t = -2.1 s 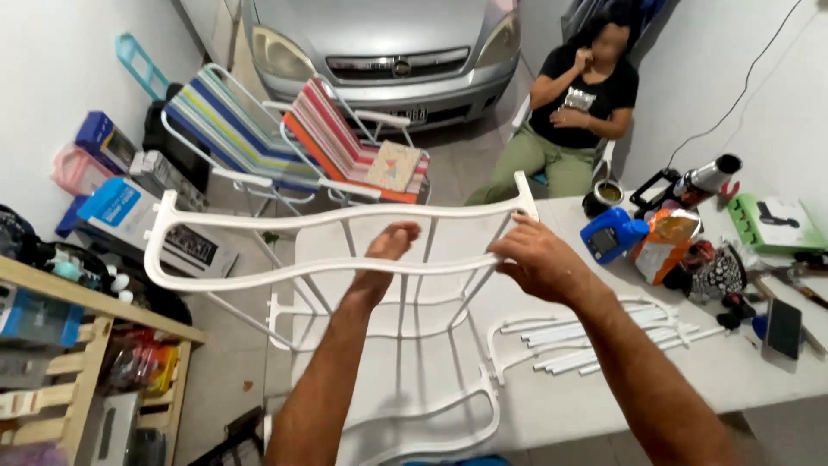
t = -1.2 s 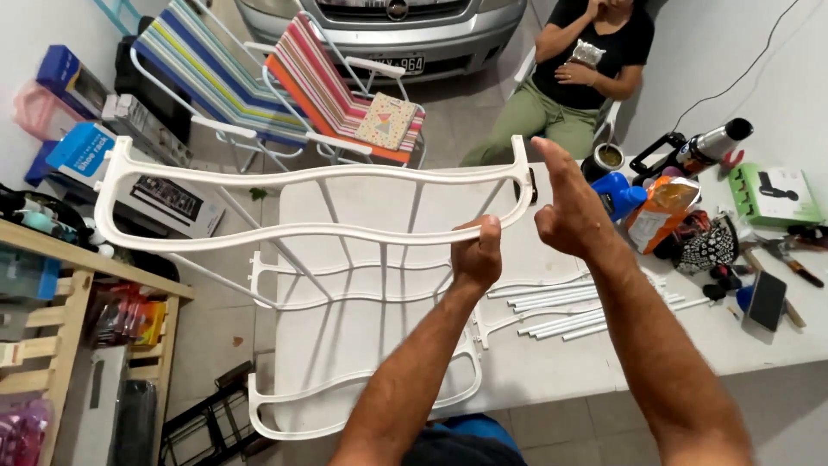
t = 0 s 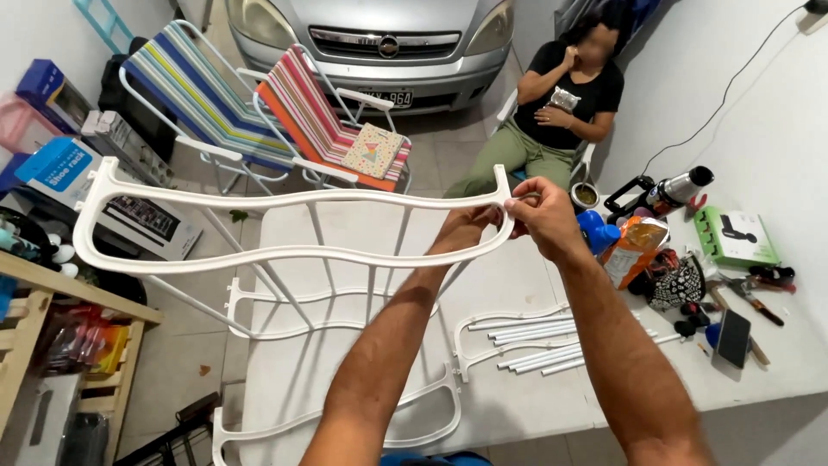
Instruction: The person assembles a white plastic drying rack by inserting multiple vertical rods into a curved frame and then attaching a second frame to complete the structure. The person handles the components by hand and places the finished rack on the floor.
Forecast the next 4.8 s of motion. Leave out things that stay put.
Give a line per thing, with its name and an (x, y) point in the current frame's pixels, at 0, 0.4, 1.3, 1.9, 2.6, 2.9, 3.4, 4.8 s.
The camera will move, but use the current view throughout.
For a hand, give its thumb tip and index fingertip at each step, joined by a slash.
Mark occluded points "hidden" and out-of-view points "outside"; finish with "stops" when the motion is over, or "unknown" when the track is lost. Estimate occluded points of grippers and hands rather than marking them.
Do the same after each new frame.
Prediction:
white plastic rack with curved sides and rods: (317, 268) (314, 271) (316, 274) (319, 269) (320, 273) (313, 270) (311, 275) (280, 298)
left hand: (495, 211)/(504, 213) (494, 211)/(502, 218) (504, 215)/(503, 223) (512, 196)/(519, 196) (382, 256)/(399, 261) (390, 259)/(397, 270) (390, 266)/(394, 255) (208, 357)/(215, 355)
right hand: (506, 205)/(515, 196) (505, 206)/(515, 203) (508, 209)/(518, 203) (506, 207)/(518, 209) (443, 231)/(421, 196) (405, 233)/(412, 210) (405, 226)/(418, 206) (255, 266)/(261, 222)

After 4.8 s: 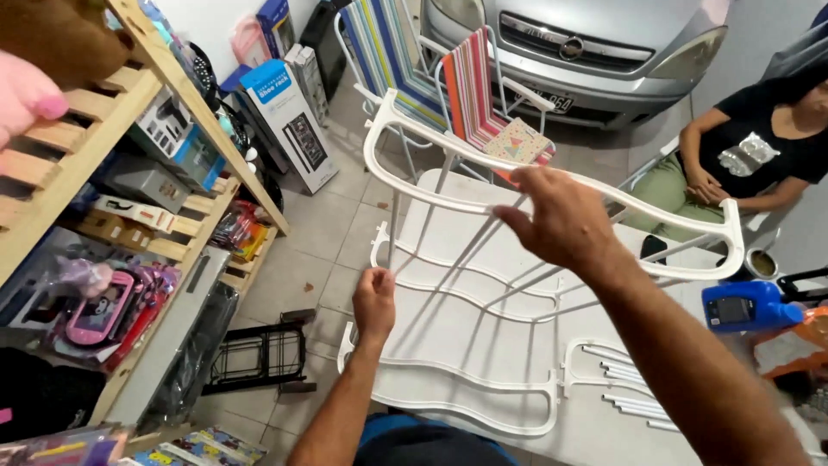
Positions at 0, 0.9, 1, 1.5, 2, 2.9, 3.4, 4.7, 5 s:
white plastic rack with curved sides and rods: (505, 246) (519, 261) (520, 269) (536, 296) (527, 287) (564, 390) (534, 388) (536, 346) (549, 294)
left hand: (388, 273)/(388, 274) (336, 167)/(367, 166) (350, 175)/(375, 187) (312, 236)/(393, 257) (312, 227)/(333, 231) (332, 321)/(363, 327) (359, 335)/(378, 331) (352, 299)/(364, 326) (345, 290)/(351, 310)
right hand: (495, 211)/(513, 175) (648, 306)/(652, 308) (643, 310)/(640, 317) (743, 367)/(673, 340) (754, 347)/(696, 335) outside/(792, 402) outside (792, 379)/(733, 366) (714, 369)/(676, 385)

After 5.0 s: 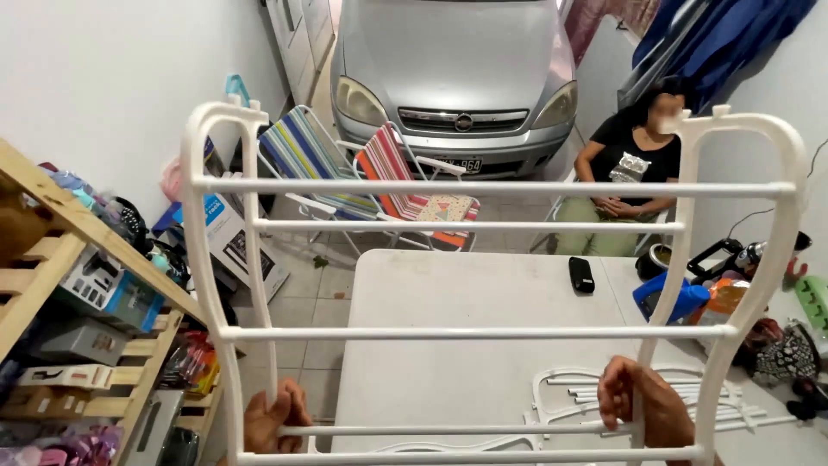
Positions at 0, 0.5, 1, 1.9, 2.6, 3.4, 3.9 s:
white plastic rack with curved sides and rods: (472, 337) (478, 317) (480, 270) (449, 265) (451, 289) (446, 235) (472, 238)
left hand: (285, 391)/(298, 410) (246, 416)/(277, 410) (244, 393)/(286, 379) (227, 380)/(244, 358) (245, 374)/(289, 383) (231, 380)/(258, 344) (275, 376)/(289, 376)
right hand: (627, 360)/(606, 386) (684, 415)/(633, 427) (709, 370)/(628, 368) (708, 337)/(671, 329) (713, 369)/(682, 391) (682, 372)/(678, 381) (730, 400)/(679, 379)

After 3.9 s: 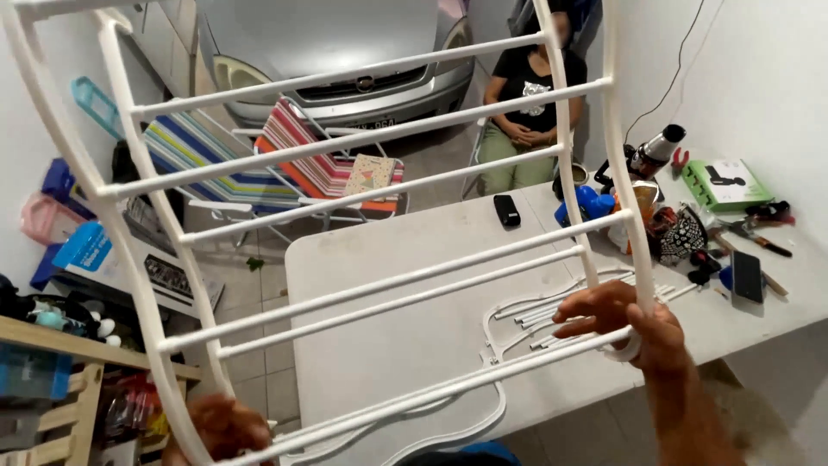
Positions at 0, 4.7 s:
white plastic rack with curved sides and rods: (375, 214) outside
left hand: (200, 414)/(218, 409) outside
right hand: (635, 312)/(592, 304) outside

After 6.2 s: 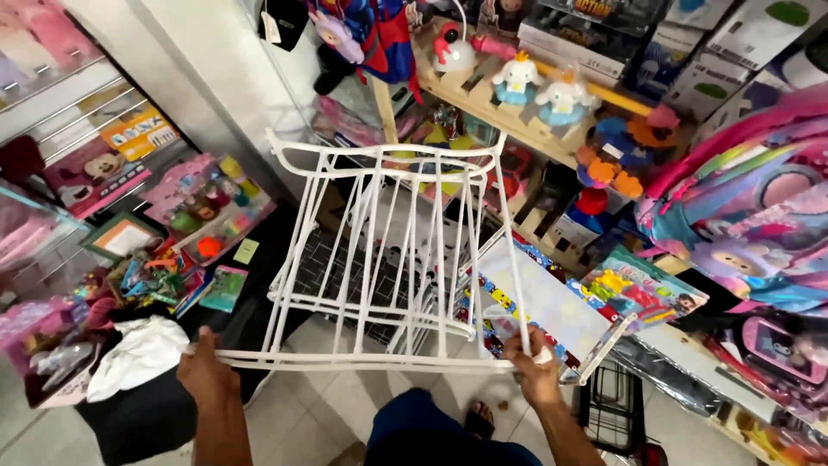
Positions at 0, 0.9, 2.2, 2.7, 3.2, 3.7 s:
white plastic rack with curved sides and rods: (386, 259) (347, 199) (529, 279) hidden hidden hidden
left hand: (201, 328)/(211, 337) (243, 266)/(243, 269) outside outside outside outside
right hand: (509, 355)/(517, 339) (457, 318)/(477, 298) outside outside outside outside

